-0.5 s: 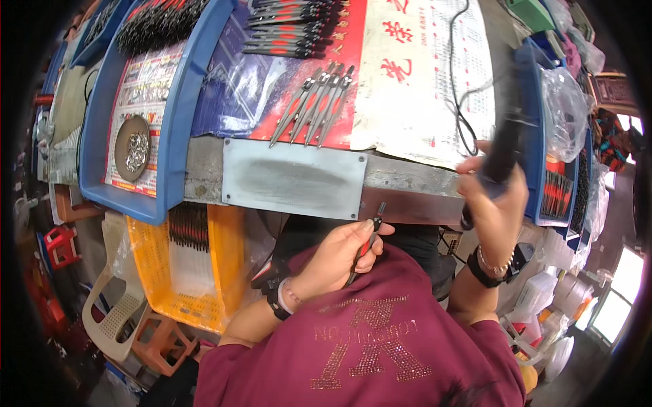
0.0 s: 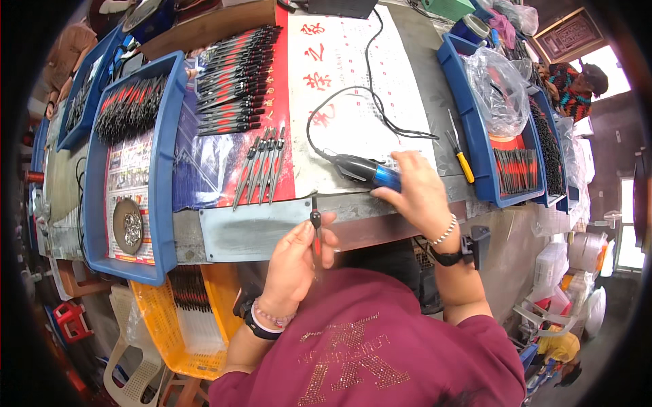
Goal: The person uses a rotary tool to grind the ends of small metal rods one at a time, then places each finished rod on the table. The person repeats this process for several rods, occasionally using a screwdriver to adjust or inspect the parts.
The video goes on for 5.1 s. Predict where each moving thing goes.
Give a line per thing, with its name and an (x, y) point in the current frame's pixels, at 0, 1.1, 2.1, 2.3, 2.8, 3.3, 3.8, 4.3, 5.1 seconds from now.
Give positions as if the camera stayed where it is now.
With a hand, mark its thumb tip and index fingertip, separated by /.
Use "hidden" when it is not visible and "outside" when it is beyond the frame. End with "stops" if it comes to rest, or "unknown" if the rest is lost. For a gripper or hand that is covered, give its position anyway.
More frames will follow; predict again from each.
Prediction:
yellow-handled screwdriver: (459, 154) (456, 129) (366, 258) (369, 257) (362, 263) (363, 260) (360, 259) (362, 265) (355, 250)
black and red drawing compass: (317, 238) (328, 248) (321, 247) (319, 248) (318, 251) (314, 250) (315, 250) (316, 254) (309, 252)
left hand: (307, 223)/(330, 216) (332, 246)/(344, 233) (328, 250)/(336, 239) (325, 250)/(324, 233) (320, 254)/(317, 239) (321, 252)/(329, 247) (322, 252)/(329, 246) (323, 254)/(324, 245) (314, 252)/(318, 239)
right hand: (387, 181)/(400, 153) (455, 131)/(455, 125) (373, 269)/(370, 251) (372, 268)/(367, 247) (364, 263)/(359, 251) (368, 274)/(363, 256) (368, 273)/(362, 255) (365, 275)/(362, 255) (367, 259)/(361, 246)

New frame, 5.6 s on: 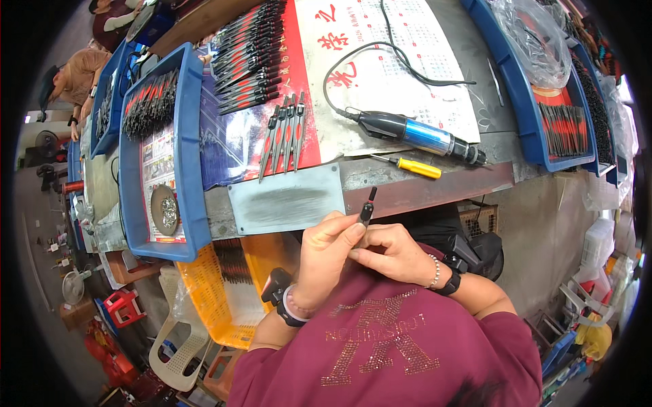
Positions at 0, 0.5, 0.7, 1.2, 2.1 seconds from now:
black and red drawing compass: (361, 224) (362, 232) (358, 237) (360, 240) (359, 251)
left hand: (361, 230)/(367, 220) (358, 234)/(362, 222) (354, 235)/(358, 223) (354, 240)/(361, 229) (361, 243)/(372, 238)
right hand: (355, 256)/(359, 255) (354, 255)/(362, 264) (348, 261)/(360, 269) (349, 265)/(362, 275) (354, 274)/(363, 280)

